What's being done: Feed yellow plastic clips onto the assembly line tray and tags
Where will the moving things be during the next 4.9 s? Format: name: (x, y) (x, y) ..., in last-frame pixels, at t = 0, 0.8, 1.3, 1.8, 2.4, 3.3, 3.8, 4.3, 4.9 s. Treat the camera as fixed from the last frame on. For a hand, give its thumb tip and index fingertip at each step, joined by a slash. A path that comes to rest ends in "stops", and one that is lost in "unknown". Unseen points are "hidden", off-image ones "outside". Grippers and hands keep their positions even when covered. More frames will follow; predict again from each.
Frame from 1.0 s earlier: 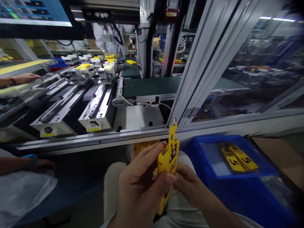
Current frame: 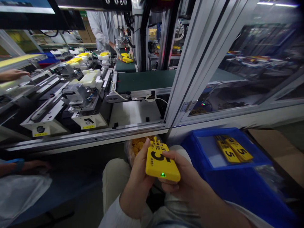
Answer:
yellow power bank marked 5: (161, 162) (152, 158) (152, 158) (139, 147) (155, 145) (222, 140) (224, 143) (228, 146) (228, 146)
yellow power bank marked 5: hidden hidden hidden (176, 62) (176, 62) (176, 62) (176, 62) (150, 77) (144, 167)
small yellow plastic clip: hidden hidden hidden hidden hidden hidden hidden (180, 138) (145, 151)
left hand: (151, 141)/(160, 142) (148, 144)/(151, 143) (148, 142)/(152, 143) unknown
right hand: (162, 155)/(155, 160) (157, 160)/(163, 171) (159, 160)/(164, 171) (160, 157)/(158, 150) (170, 151)/(168, 155) (223, 147)/(227, 143) unknown

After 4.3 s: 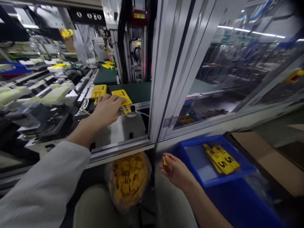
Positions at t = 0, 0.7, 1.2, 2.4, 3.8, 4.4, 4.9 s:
yellow power bank marked 5: (122, 98) outside outside (89, 139) stops
yellow power bank marked 5: (99, 92) (99, 92) (99, 92) (98, 93) hidden hidden (118, 177)
small yellow plastic clip: (164, 161) (112, 202) (114, 192) hidden hidden hidden hidden
left hand: (123, 111)/(124, 100) (116, 203)/(118, 191) (110, 202)/(114, 189) (105, 109)/(103, 103) unknown
right hand: (165, 157)/(164, 156) (121, 199)/(113, 204) (115, 193)/(113, 186) (124, 182)/(119, 180) unknown

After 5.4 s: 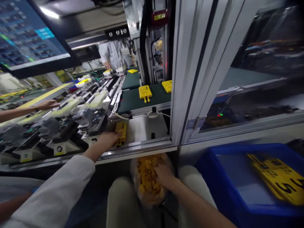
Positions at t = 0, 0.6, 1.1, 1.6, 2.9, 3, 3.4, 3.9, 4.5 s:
yellow power bank marked 5: (168, 86) (151, 91) (148, 124) (153, 200) (131, 142) (123, 132) (121, 136) stops
yellow power bank marked 5: (145, 92) (145, 92) (145, 92) (145, 92) (145, 92) (145, 92) (145, 92) (137, 103) (154, 193)
small yellow plastic clip: hidden hidden hidden hidden hidden hidden hidden (155, 162) (153, 178)
left hand: (115, 139)/(119, 137) (154, 97)/(149, 92) (145, 133)/(143, 128) (152, 185)/(152, 173) (130, 145)/(135, 143) (123, 136)/(126, 135) (128, 125)/(129, 124) (141, 115)/(138, 108) (152, 180)/(151, 173)
right hand: (155, 176)/(154, 172) (154, 173)/(151, 170) (154, 167)/(151, 163) (154, 182)/(151, 183) (153, 176)/(152, 174) (154, 185)/(152, 182) (152, 176)/(150, 176) (155, 161)/(156, 161) (156, 176)/(154, 177)

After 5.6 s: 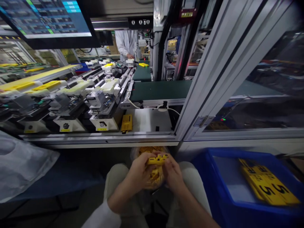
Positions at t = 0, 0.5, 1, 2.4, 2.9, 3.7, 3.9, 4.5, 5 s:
yellow power bank marked 5: (262, 184) (262, 184) (258, 173) (134, 182) (141, 189) (145, 174) (146, 176) (149, 176) (148, 196)
yellow power bank marked 5: (157, 160) (128, 121) (128, 119) (128, 119) (128, 119) (128, 119) (128, 119) (128, 119) hidden
left hand: (153, 164)/(155, 159) (128, 122)/(131, 120) (140, 126)/(138, 125) (132, 168)/(130, 168) (144, 175)/(144, 168) (143, 171)/(146, 170) (144, 171)/(146, 173) (149, 175)/(148, 167) (150, 177)/(148, 168)
right hand: (166, 159)/(158, 155) (212, 155)/(209, 155) (252, 178)/(257, 177) (153, 166)/(152, 165) (152, 168)/(150, 165) (149, 174)/(146, 169) (149, 176)/(147, 172) (153, 173)/(151, 169) (154, 170)/(151, 170)

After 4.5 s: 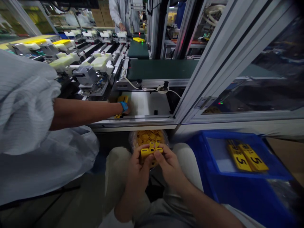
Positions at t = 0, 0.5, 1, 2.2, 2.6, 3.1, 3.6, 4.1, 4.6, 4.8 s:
yellow power bank marked 5: (152, 154) (152, 171) (153, 176) (160, 177) (164, 181) (166, 178) (166, 176) (167, 172) (177, 181) (178, 180)
left hand: (151, 154)/(148, 147) (152, 155)/(149, 148) (149, 156)/(148, 150) (159, 160)/(161, 157) (163, 160)/(163, 161) (162, 160)/(160, 169) (160, 161)/(159, 168) (162, 158)/(161, 162) (167, 161)/(164, 169) (170, 160)/(166, 166)
right hand: (155, 151)/(152, 149) (157, 149)/(153, 149) (154, 157)/(151, 150) (164, 148)/(161, 150) (164, 145)/(162, 148) (168, 148)/(164, 156) (165, 147)/(162, 155) (166, 144)/(162, 150) (167, 147)/(165, 156) (170, 144)/(168, 151)

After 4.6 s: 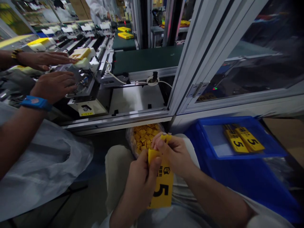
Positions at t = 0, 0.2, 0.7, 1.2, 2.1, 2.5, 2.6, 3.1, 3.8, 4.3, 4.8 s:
yellow power bank marked 5: (161, 179) (159, 179) (160, 182) (157, 170) (160, 169) (161, 169) (162, 169) (160, 182) (160, 184) (161, 185) (159, 183)
left hand: (157, 156)/(157, 164) (159, 155)/(158, 161) (160, 157)/(159, 162) (154, 154)/(153, 163) (166, 163)/(158, 161) (164, 163)/(158, 162) (166, 164)/(160, 162) (162, 158)/(157, 161) (162, 157)/(157, 160) (162, 160)/(158, 162) (163, 156)/(158, 160)
right hand: (155, 143)/(155, 152) (159, 139)/(157, 146) (159, 138)/(156, 146) (157, 146)/(159, 151) (164, 152)/(163, 157) (162, 148)/(162, 155) (165, 152)/(165, 157) (165, 135)/(156, 149) (162, 131)/(156, 144) (164, 136)/(156, 152) (159, 142)/(161, 145)

